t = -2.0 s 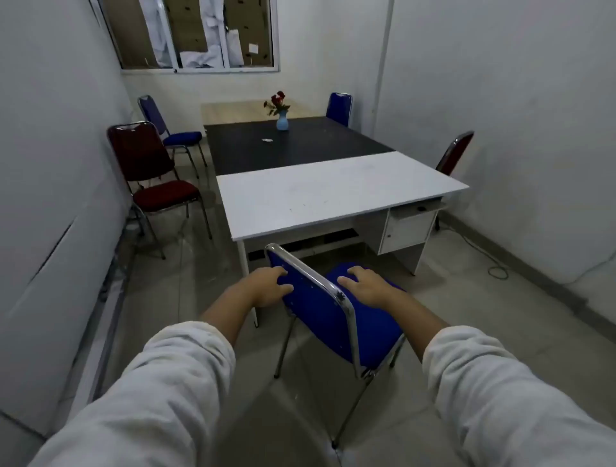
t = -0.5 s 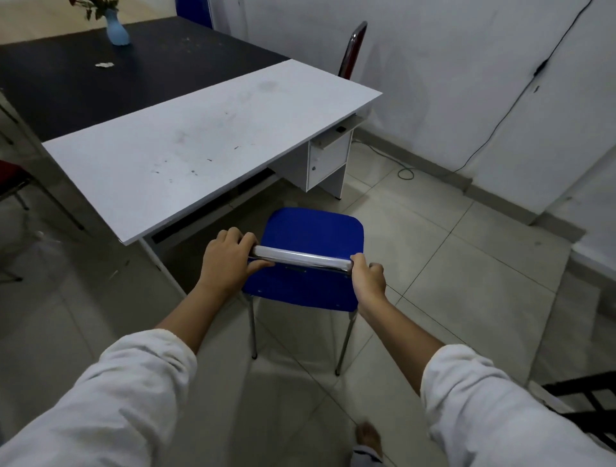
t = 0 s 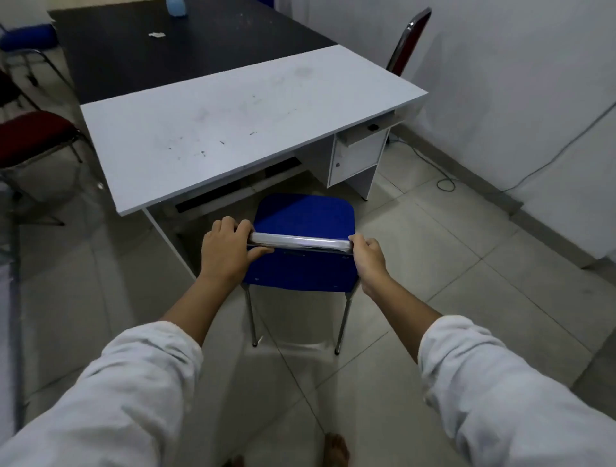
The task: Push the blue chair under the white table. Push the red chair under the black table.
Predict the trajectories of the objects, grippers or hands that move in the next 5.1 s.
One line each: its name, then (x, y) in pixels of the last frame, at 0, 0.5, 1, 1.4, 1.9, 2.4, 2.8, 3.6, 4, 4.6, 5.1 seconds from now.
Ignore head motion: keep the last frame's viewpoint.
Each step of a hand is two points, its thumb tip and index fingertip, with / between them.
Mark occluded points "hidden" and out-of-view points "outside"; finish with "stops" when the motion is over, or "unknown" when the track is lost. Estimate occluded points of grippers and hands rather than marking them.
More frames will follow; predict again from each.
blue padded chair with chrome frame: (301, 252) (305, 243) (303, 236) (302, 223) (302, 209) (281, 210) (278, 205) (283, 190) (284, 192) (279, 211) (279, 211)
left hand: (268, 245)/(247, 233) (270, 215)/(264, 233) (270, 213)/(271, 226) (280, 200)/(284, 211) (292, 176)/(293, 180) (246, 164)/(251, 170) (240, 152)/(244, 158) (246, 132)/(248, 137) (245, 131)/(247, 141) (232, 134)/(227, 149) (73, 137)/(71, 154)
right hand: (352, 236)/(350, 244) (359, 221)/(358, 230) (363, 206)/(359, 214) (362, 177)/(359, 186) (364, 145)/(365, 154) (332, 147)/(333, 158) (322, 132)/(321, 144) (317, 110)/(314, 116) (325, 109)/(322, 121) (275, 101)/(281, 106) (111, 97)/(122, 102)

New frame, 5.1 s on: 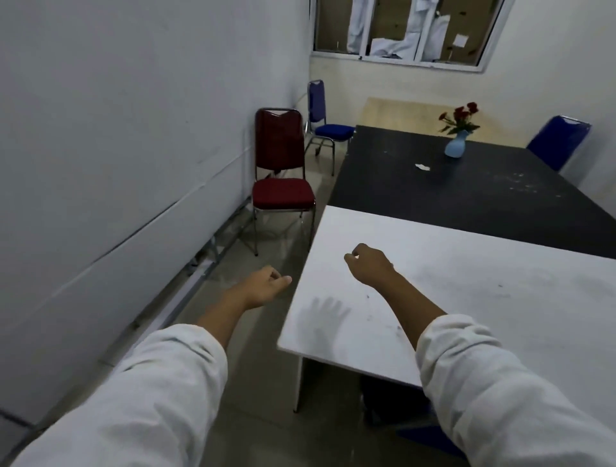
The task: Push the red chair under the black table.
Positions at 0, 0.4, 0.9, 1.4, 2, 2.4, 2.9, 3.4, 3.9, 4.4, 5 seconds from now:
red padded chair with chrome frame: (282, 180) (282, 180) (282, 180) (282, 180) (282, 180) (280, 177) (284, 186) (294, 182) (297, 172) (286, 142) (281, 138)
left hand: (291, 277)/(280, 283) (198, 218)/(194, 220) (191, 170)/(189, 173) (214, 158)/(213, 162) (237, 168)/(236, 172) (252, 186)/(251, 189) (263, 195)/(260, 199) (288, 199)/(286, 203) (293, 186)/(293, 190) (280, 131)/(282, 132) (270, 113)/(267, 120)
right hand: (349, 254)/(356, 257) (259, 208)/(269, 211) (230, 164)/(237, 169) (239, 155)/(245, 159) (255, 169)/(261, 174) (266, 189)/(269, 194) (276, 203)/(284, 212) (305, 202)/(313, 207) (310, 194)/(316, 195) (299, 153)/(306, 153) (290, 136)/(297, 137)

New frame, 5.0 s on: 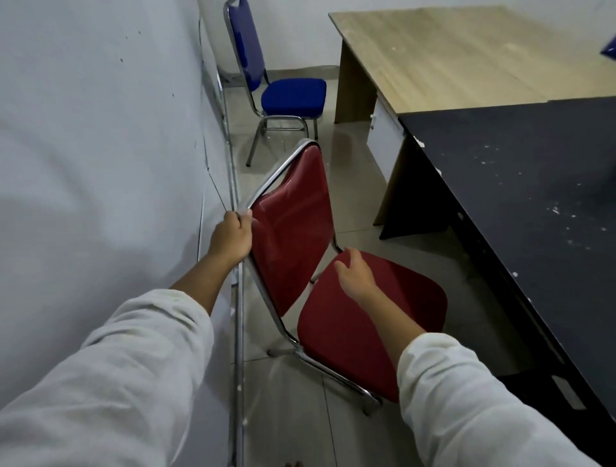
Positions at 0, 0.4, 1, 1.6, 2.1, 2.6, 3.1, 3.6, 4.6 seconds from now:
red padded chair with chrome frame: (327, 294) (331, 303) (377, 342) (385, 326) (379, 306) (400, 279) (422, 276) (419, 265) (418, 235)
left hand: (248, 209)/(240, 224) (258, 239)/(254, 252) (315, 303)/(319, 315) (333, 229)/(334, 204) (327, 226)/(326, 217) (333, 224)/(324, 218) (400, 227)/(374, 223) (368, 199)/(345, 200) (390, 184)/(378, 196)
right hand: (338, 261)/(346, 246) (318, 249)/(325, 239) (354, 270)/(351, 266) (292, 281)/(324, 260) (297, 296)/(320, 254) (350, 299)/(343, 251) (437, 293)/(417, 252) (438, 238)/(435, 272) (452, 251)/(425, 257)

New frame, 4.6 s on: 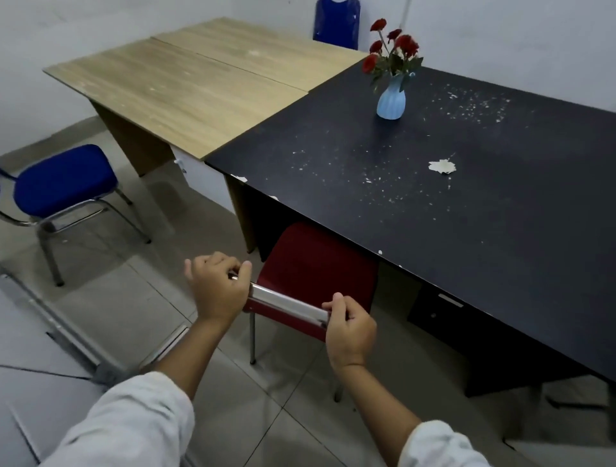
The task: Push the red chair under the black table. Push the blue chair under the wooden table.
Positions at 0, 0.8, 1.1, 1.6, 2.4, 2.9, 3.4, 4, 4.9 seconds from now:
red padded chair with chrome frame: (303, 289) (313, 248) (303, 237) (279, 224) (296, 228) (290, 229) (263, 220) hidden hidden
left hand: (248, 262)/(243, 277) (272, 208)/(266, 219) (265, 195)/(261, 206) (253, 180)/(245, 188) (266, 177)/(261, 188) (269, 178)/(261, 189) (211, 156)/(215, 155) (97, 115)/(99, 114) outside
right hand: (339, 293)/(323, 309) (362, 242)/(357, 257) (347, 237)/(347, 248) (320, 231)/(318, 239) (341, 243)/(338, 235) (350, 241)/(341, 242) (262, 168)/(272, 171) (145, 108)/(157, 111) (17, 93)/(24, 93)

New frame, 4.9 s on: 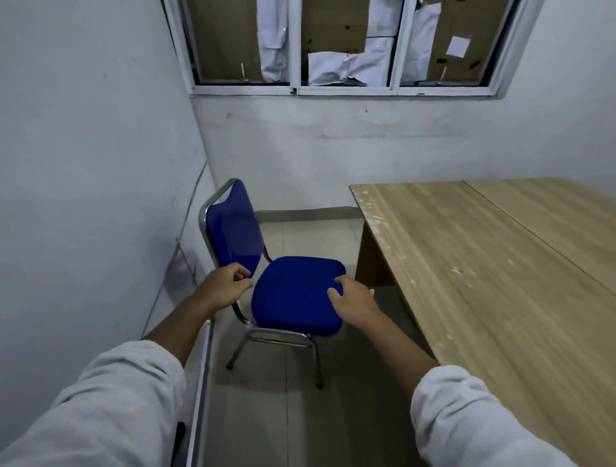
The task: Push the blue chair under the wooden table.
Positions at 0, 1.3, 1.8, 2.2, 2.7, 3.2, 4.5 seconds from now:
blue padded chair with chrome frame: (277, 284) (268, 261) (272, 261) (288, 262) (295, 267) (300, 260) (337, 265)
left hand: (253, 278)/(251, 273) (207, 187)/(208, 186) (226, 196)/(229, 186) (245, 207)/(245, 198) (252, 203)/(252, 201) (260, 203)/(256, 200) (317, 203)/(317, 200)
right hand: (330, 286)/(335, 278) (190, 217)/(224, 202) (202, 227)/(229, 206) (234, 242)/(249, 214) (240, 214)/(254, 213) (252, 218)/(263, 217) (304, 212)/(325, 234)

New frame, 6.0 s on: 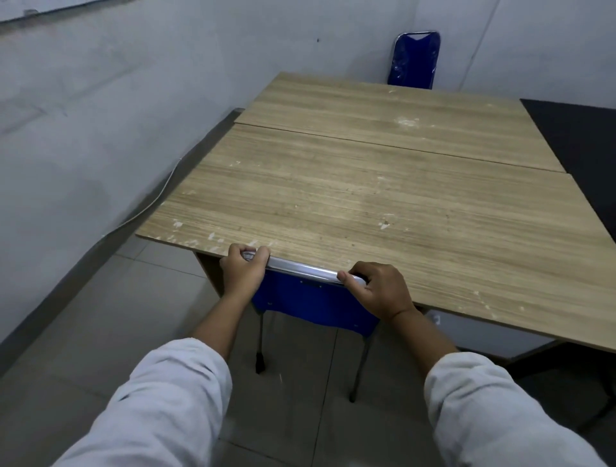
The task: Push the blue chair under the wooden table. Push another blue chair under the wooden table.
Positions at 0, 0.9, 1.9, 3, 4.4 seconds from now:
left hand: (265, 248)/(255, 252) (259, 243)/(250, 253) (5, 127)/(3, 121) (100, 52)/(103, 45) (253, 20)/(256, 20)
right hand: (343, 270)/(347, 280) (313, 261)/(323, 277) (88, 122)/(110, 109) (134, 52)/(149, 50) (269, 24)/(279, 25)

